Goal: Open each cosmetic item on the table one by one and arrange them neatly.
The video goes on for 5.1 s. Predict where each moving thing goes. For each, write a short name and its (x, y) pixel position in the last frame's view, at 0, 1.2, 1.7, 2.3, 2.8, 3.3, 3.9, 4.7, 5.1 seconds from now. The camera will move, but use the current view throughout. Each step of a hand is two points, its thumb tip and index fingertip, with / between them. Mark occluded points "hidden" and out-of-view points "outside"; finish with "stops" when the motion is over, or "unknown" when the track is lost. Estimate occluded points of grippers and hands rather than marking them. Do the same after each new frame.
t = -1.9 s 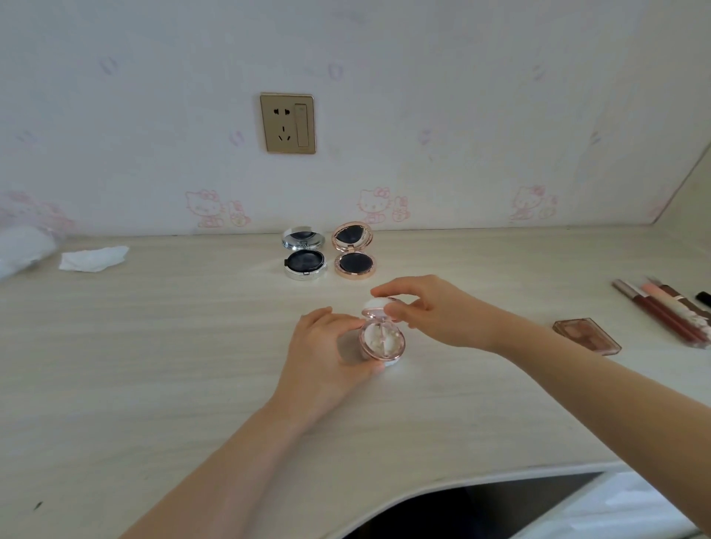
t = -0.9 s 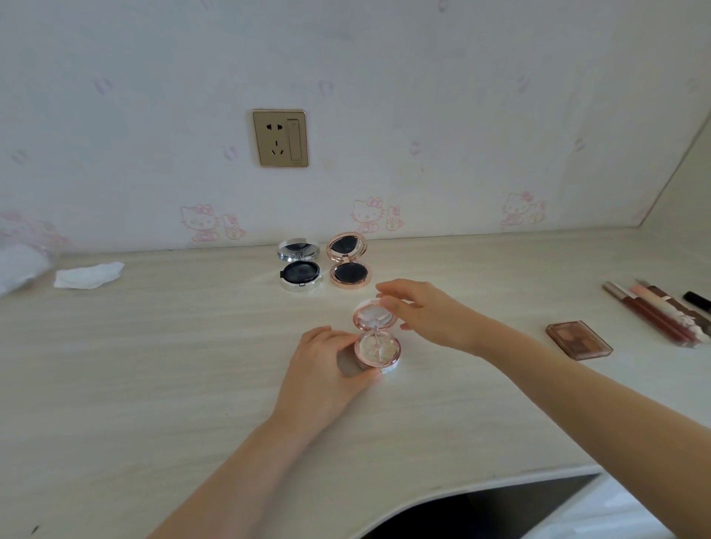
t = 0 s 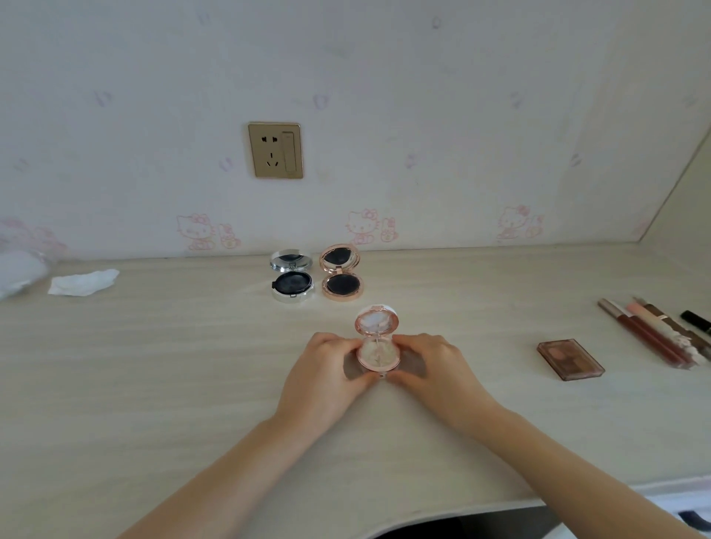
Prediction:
small pink round compact: (378, 348) (392, 278) stops
brown four-shade eyeshadow palette: (570, 359) (570, 359) (570, 359) (570, 359) (570, 359) (578, 357) (552, 342) (393, 338) (349, 350)
left hand: (387, 373)/(377, 343) (384, 310)/(381, 298) (382, 301)/(380, 294) (378, 306)/(381, 289) (466, 330)/(472, 313) (566, 369)/(540, 327) (550, 349)/(514, 306) (386, 324)/(393, 316) (343, 344)/(358, 329)
right hand: (383, 371)/(382, 341) (397, 291)/(395, 277) (394, 292)/(396, 277) (399, 295)/(408, 270) (510, 316)/(504, 289) (596, 380)/(566, 334) (555, 350)/(538, 332) (394, 347)/(383, 311) (362, 355)/(338, 319)

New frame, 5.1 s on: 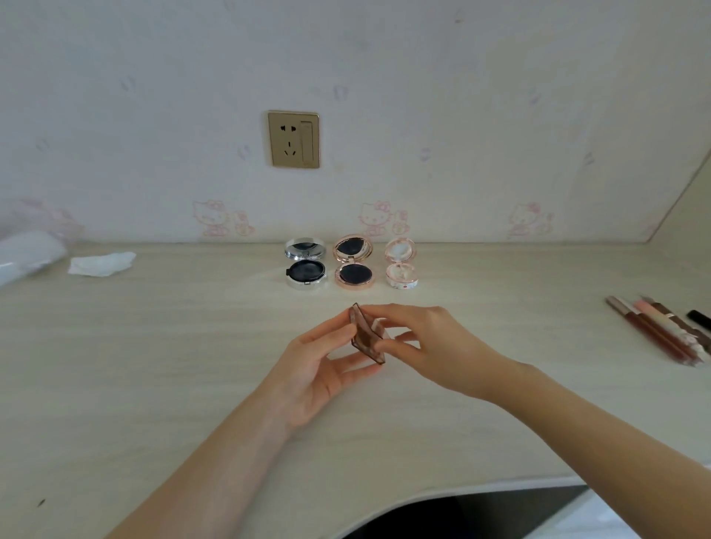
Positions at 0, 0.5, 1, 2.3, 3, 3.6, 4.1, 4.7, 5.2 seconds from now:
brown four-shade eyeshadow palette: (368, 333) (366, 333) (365, 333) (337, 347) (336, 346) (316, 323) (306, 307) stops
left hand: (360, 329)/(374, 316) (354, 328)/(370, 310) (344, 331)/(346, 309) (323, 363)/(322, 347) (324, 361)/(327, 343) (303, 338)/(308, 320) (292, 320)/(298, 305) (293, 316)/(294, 297) (414, 344)/(419, 324)
right hand: (378, 340)/(356, 305) (394, 296)/(377, 287) (388, 294)/(374, 300) (352, 322)/(343, 309) (344, 357)/(356, 307) (322, 332)/(330, 308) (312, 315)/(321, 299) (325, 320)/(335, 291) (456, 350)/(454, 314)

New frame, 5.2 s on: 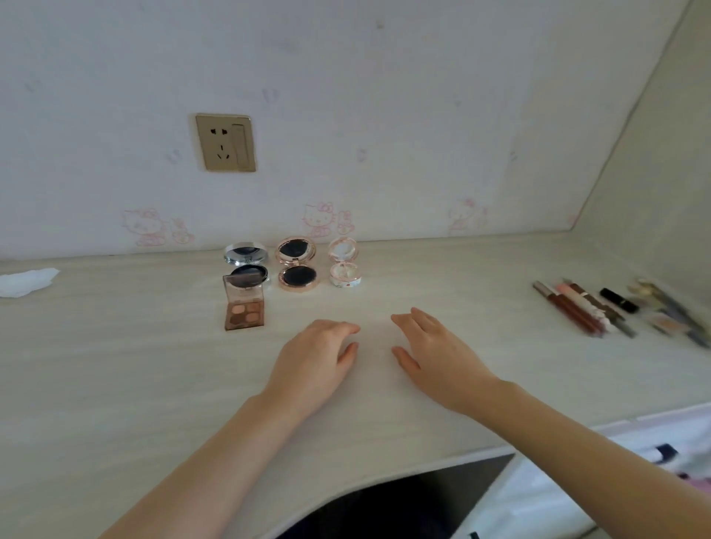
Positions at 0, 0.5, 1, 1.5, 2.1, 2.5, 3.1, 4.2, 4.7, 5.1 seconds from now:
mauve single eyeshadow in clear case: (643, 301) (643, 301) (643, 301) hidden hidden hidden (645, 297) (588, 272) (459, 313) (362, 333)
left hand: (355, 340)/(360, 320) (494, 337)/(498, 327) (557, 304)/(563, 300) (575, 280)/(576, 278) (583, 285)/(572, 289) (611, 278)/(601, 271) (639, 292)/(619, 298) (575, 257)/(580, 265) (442, 293)/(461, 309) (352, 319)/(373, 328)
right hand: (395, 342)/(393, 308) (544, 349)/(538, 321) (607, 324)/(605, 305) (620, 315)/(611, 300) (617, 316)/(609, 305) (655, 310)/(648, 302) (660, 300)/(656, 307) (583, 288)/(598, 258) (460, 330)/(467, 295) (364, 351)/(370, 319)

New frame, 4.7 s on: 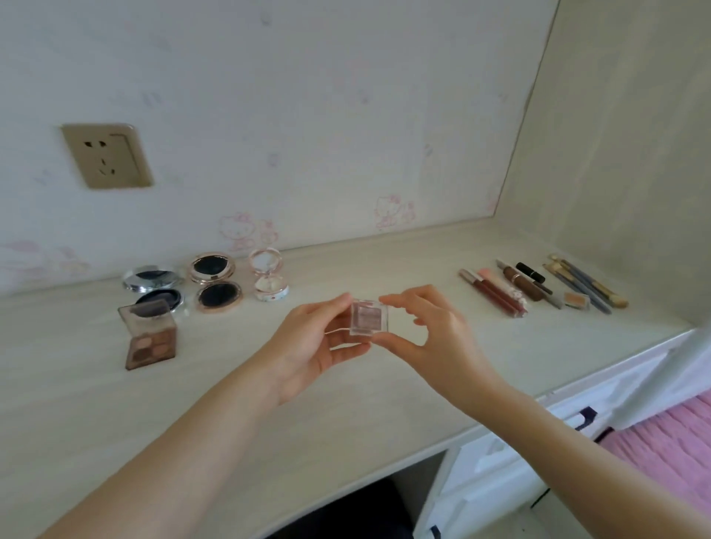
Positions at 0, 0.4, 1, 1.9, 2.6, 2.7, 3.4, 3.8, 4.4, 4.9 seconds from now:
mauve single eyeshadow in clear case: (368, 318) (261, 356) (232, 374) (231, 371) (222, 373) (219, 374) (223, 376) (222, 375) (222, 335) (220, 334)
left hand: (352, 298)/(373, 312) (253, 341)/(282, 346) (219, 363)/(254, 365) (215, 357)/(247, 358) (210, 392)/(211, 373) (208, 394)/(210, 380) (206, 392)/(209, 385) (207, 390)/(212, 378) (206, 361)/(203, 357) (201, 350)/(198, 350)
right hand: (371, 335)/(377, 296) (266, 375)/(278, 337) (226, 399)/(235, 351) (266, 337)/(247, 334) (243, 344)/(227, 344) (240, 344)/(226, 346) (250, 353)/(240, 334) (234, 385)/(244, 361) (234, 337)/(240, 330) (231, 333)/(236, 323)

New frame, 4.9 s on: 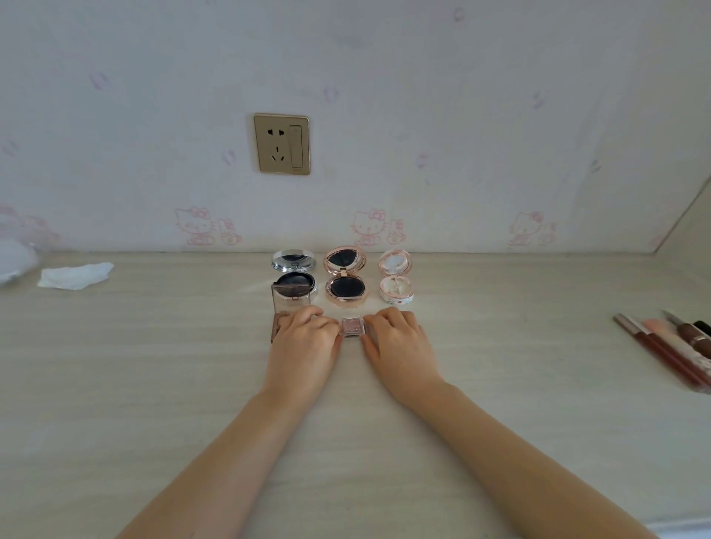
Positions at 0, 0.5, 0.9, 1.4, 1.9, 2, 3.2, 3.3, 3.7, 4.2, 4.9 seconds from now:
orange single eyeshadow in clear case: hidden hidden outside outside outside outside outside outside (585, 362) (471, 358) (431, 364)
left hand: (337, 339)/(334, 339) (368, 351)/(375, 338) (506, 374)/(513, 357) outside outside outside outside (709, 359)/(696, 356) (576, 353)/(574, 355) (463, 345)/(474, 353) (419, 352)/(434, 348)
right hand: (364, 330)/(366, 319) (416, 345)/(412, 318) (555, 380)/(548, 344) outside outside outside outside outside (585, 381)/(598, 338) (468, 379)/(480, 350) (433, 379)/(431, 348)

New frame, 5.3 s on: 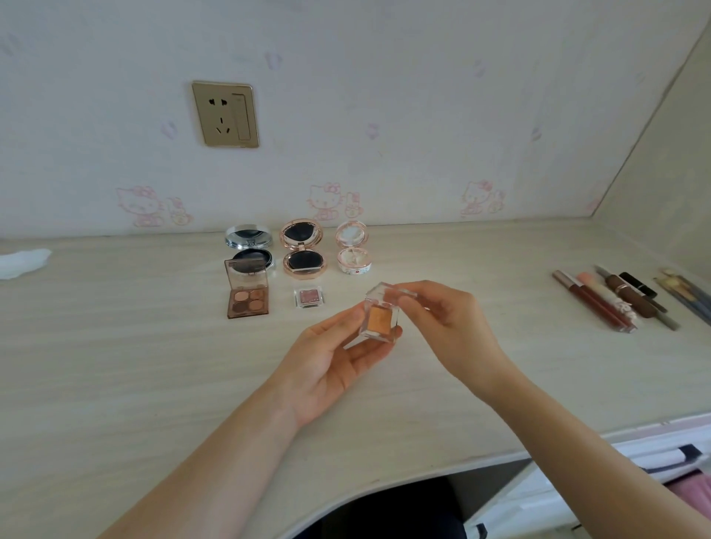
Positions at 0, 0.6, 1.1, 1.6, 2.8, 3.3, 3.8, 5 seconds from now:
orange single eyeshadow in clear case: (379, 320) (379, 326) (375, 341) (376, 340) (367, 304) (364, 296) (364, 293) (371, 293)
left hand: (367, 309)/(387, 306) (363, 323)/(357, 296) (368, 348)/(367, 337) (367, 350)/(369, 340) (358, 306)/(359, 300) (347, 303)/(356, 291) (348, 300)/(355, 289) (560, 326)/(555, 324)
right hand: (401, 298)/(383, 290) (400, 303)/(386, 300) (385, 312)/(376, 311) (386, 319)/(376, 319) (383, 308)/(382, 304) (380, 299)/(380, 297) (379, 294)/(380, 295) (610, 337)/(610, 317)

